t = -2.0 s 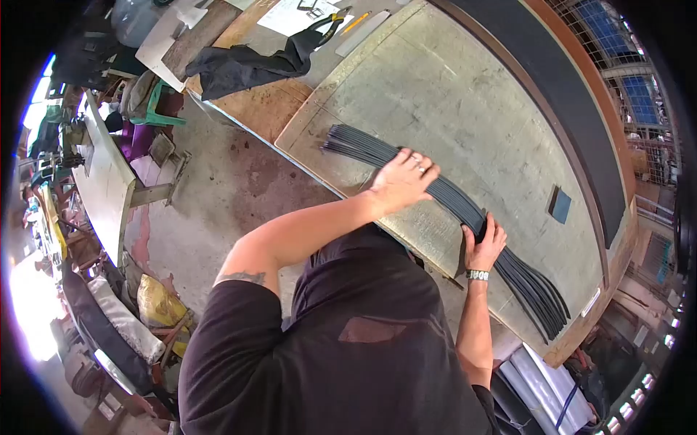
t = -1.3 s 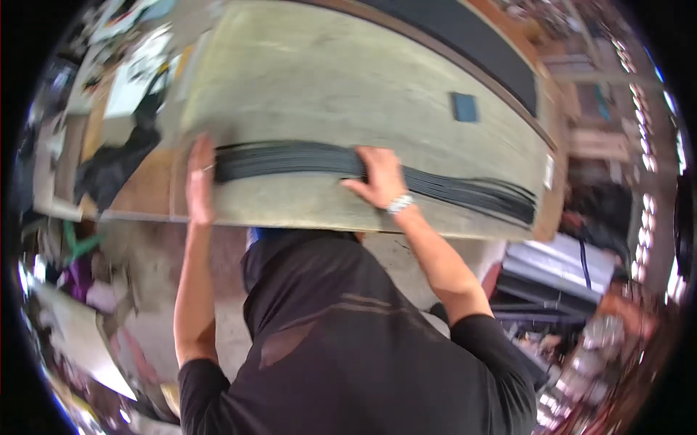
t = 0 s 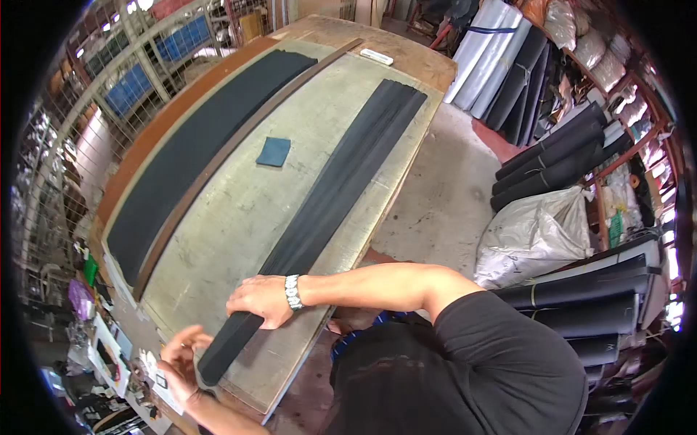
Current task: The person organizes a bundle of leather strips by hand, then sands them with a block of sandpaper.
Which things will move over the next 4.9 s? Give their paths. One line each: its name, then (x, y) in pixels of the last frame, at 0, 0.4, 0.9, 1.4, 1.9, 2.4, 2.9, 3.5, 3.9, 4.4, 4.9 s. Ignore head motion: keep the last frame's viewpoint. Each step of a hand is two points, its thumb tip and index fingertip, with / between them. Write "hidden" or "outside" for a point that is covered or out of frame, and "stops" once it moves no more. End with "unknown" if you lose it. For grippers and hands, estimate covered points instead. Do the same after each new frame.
bundle of black leather strips: (313, 223) (382, 167) (583, 191) (612, 274) (597, 259) (588, 219) (534, 144) (549, 177) (502, 173) (373, 184) (312, 193)
left hand: (163, 351)/(196, 324) (399, 222)/(354, 181) (556, 196)/(563, 161) (568, 288)/(576, 270) (578, 273)/(582, 263) (543, 261)/(542, 250) (498, 212)/(496, 189) (488, 244)/(482, 234) (447, 252)/(428, 245) (314, 285)/(291, 271) (274, 279)/(251, 267)
right hand: (262, 329)/(232, 315) (380, 193)/(376, 175) (654, 242)/(658, 225) unknown

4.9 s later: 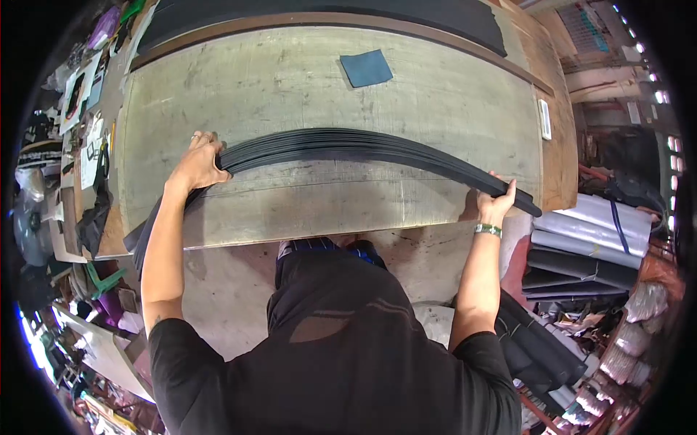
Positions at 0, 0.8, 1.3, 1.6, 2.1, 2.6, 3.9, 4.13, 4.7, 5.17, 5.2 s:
bundle of black leather strips: (343, 145) (308, 148) (272, 140) (266, 163) (230, 172) (312, 150) (441, 146) (440, 147) (394, 141) (360, 141) (355, 140)
left hand: (225, 175)/(222, 143) (271, 181)/(236, 155) (236, 173)/(210, 143) (219, 197)/(201, 172) (131, 216)/(107, 196) (208, 198)/(184, 168) (488, 185)/(499, 156) (489, 183)/(498, 155) (447, 157)/(442, 130) (202, 169)/(195, 168) (200, 170)/(194, 171)
right hand: (514, 179)/(503, 177) (450, 161)/(464, 142) (438, 155)/(450, 127) (396, 147)/(409, 122) (393, 153)/(409, 120) (382, 152)/(406, 123) (546, 172)/(529, 155) (549, 171)/(528, 151) (475, 159)/(478, 141) (450, 150)/(455, 132) (450, 151)/(455, 133)

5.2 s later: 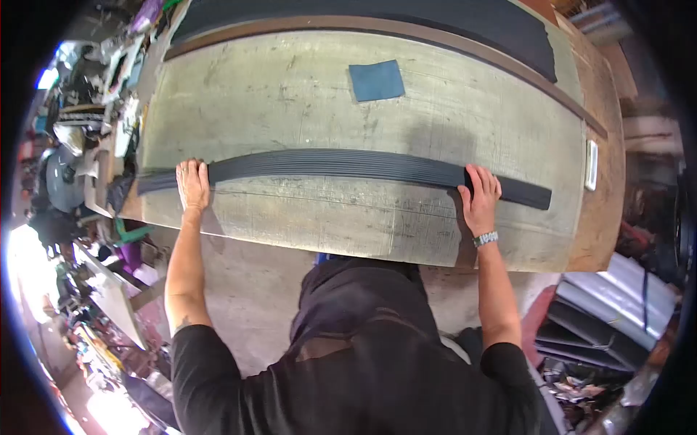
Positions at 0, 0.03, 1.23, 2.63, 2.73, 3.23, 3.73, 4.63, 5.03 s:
bundle of black leather strips: (343, 164) (339, 162) (305, 150) (373, 158) (373, 158) (489, 178) (482, 177) (472, 174) (462, 170)
blue and red sandpaper piece: (377, 82) (377, 82) (377, 82) (294, 143) (309, 154) (567, 201) (551, 190) (489, 184) (471, 176)
left hand: (206, 165)/(201, 163) (204, 166)/(200, 165) (233, 128)/(225, 111) (273, 122)/(294, 108) (297, 121)/(314, 111) (458, 172)/(453, 149) (461, 161)/(447, 149) (458, 157)/(437, 143) (455, 156)/(435, 145)
right hand: (461, 186)/(470, 166) (461, 187)/(470, 168) outside (266, 153)/(272, 131) (276, 169)/(286, 140) (585, 209)/(575, 199) (569, 195)/(559, 188) (496, 189)/(506, 173) (488, 178)/(495, 162)

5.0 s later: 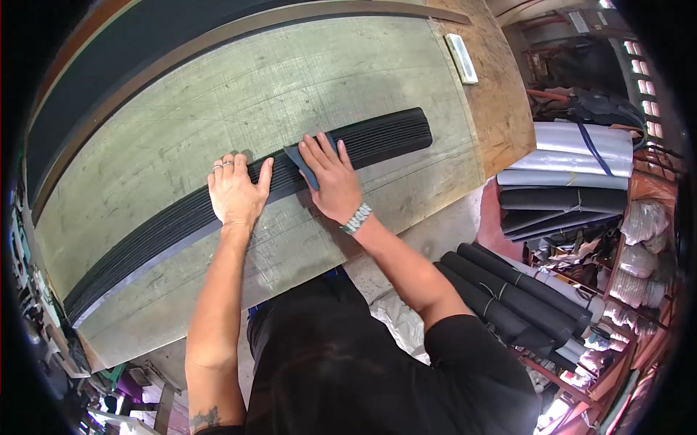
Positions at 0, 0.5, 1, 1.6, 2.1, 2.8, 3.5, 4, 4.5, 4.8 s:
bundle of black leather strips: (272, 178) (275, 174) (271, 173) (269, 172) (277, 172) (284, 173) (260, 181) (262, 179) (262, 178) (243, 189)
blue and red sandpaper piece: (308, 160) (372, 133) (426, 107) (371, 121) (393, 110) (384, 112) (414, 106) (389, 113) (324, 155) (371, 119)
left hand: (268, 161)/(243, 163) (268, 160)/(244, 162) (253, 162)/(244, 165) (248, 159)/(242, 165) (256, 162)/(251, 163) (257, 161)/(252, 162) (259, 163)/(256, 162) (257, 161)/(253, 163) (259, 173)/(244, 153) (261, 202)/(231, 167)
right hand: (319, 157)/(317, 135) (372, 136)/(369, 117) (408, 115)/(408, 106) (367, 132)/(369, 107) (397, 122)/(394, 100) (395, 126)/(397, 106) (407, 122)/(406, 106) (385, 130)/(386, 110) (341, 165)/(333, 138) (363, 143)/(365, 119)

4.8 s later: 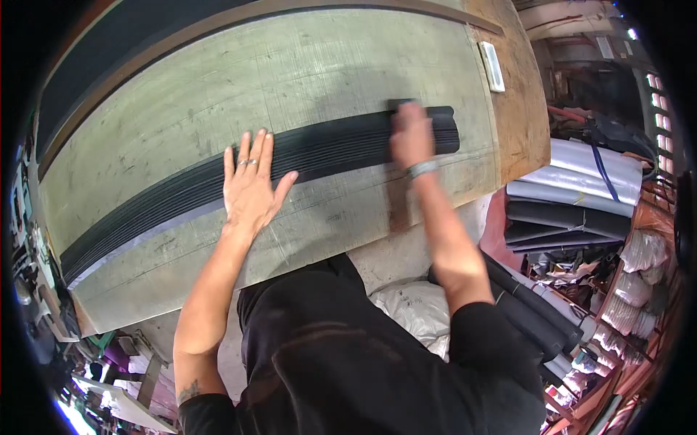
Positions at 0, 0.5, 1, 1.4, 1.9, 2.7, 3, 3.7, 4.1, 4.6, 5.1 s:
bundle of black leather strips: (281, 157) (257, 168) (246, 173) (266, 168) (258, 169) (253, 171) (251, 173) (283, 164) (320, 155) (318, 122) (336, 120)
blue and red sandpaper piece: (401, 111) (300, 140) (273, 173) (320, 155) (289, 177) (343, 139) (438, 126) (336, 174) (510, 158) (480, 118) (473, 104)
left hand: (292, 174)/(266, 135) (274, 194)/(230, 150) stops
right hand: (395, 132)/(400, 109) (314, 155)/(308, 135) (289, 196)/(278, 163) (336, 176)/(329, 141) (311, 199)/(301, 165) (345, 167)/(345, 137) (422, 139)/(426, 126) (339, 204)/(341, 168) (512, 156)/(504, 153) (484, 117)/(474, 118) (468, 103)/(458, 113)

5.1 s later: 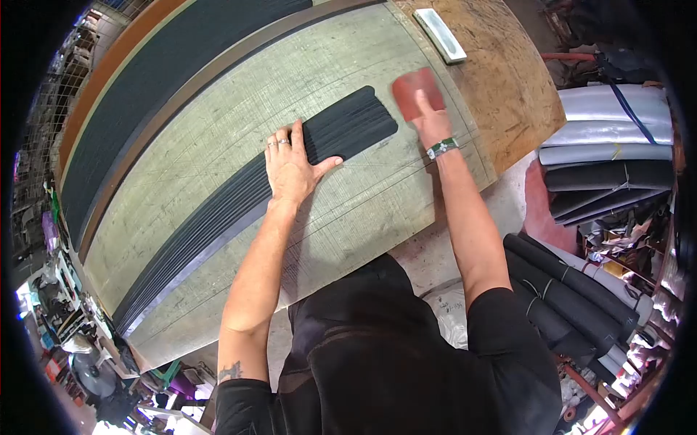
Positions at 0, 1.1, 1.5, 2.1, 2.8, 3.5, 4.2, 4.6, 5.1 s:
bundle of black leather strips: (245, 190) (249, 196) (244, 201) (249, 202) (243, 210) (253, 202) (279, 190) stops
blue and red sandpaper piece: (417, 94) (388, 97) (392, 100) (397, 112) (385, 109) (430, 135) (434, 147) (411, 129) (412, 130)
left hand: (340, 160)/(296, 121) (331, 155)/(305, 127) (340, 160)/(311, 128) (348, 183)/(319, 143) (336, 170)/(299, 139) (343, 142)/(311, 120) (350, 137)/(324, 113) (350, 138)/(320, 115) (350, 136)/(318, 113)
right hand: (406, 96)/(405, 110) (387, 100)/(383, 102) (388, 106)/(394, 106) (393, 120)/(399, 121) (380, 119)/(388, 130) (421, 145)/(420, 126) (441, 170)/(428, 151) (420, 152)/(402, 129) (426, 146)/(405, 130)

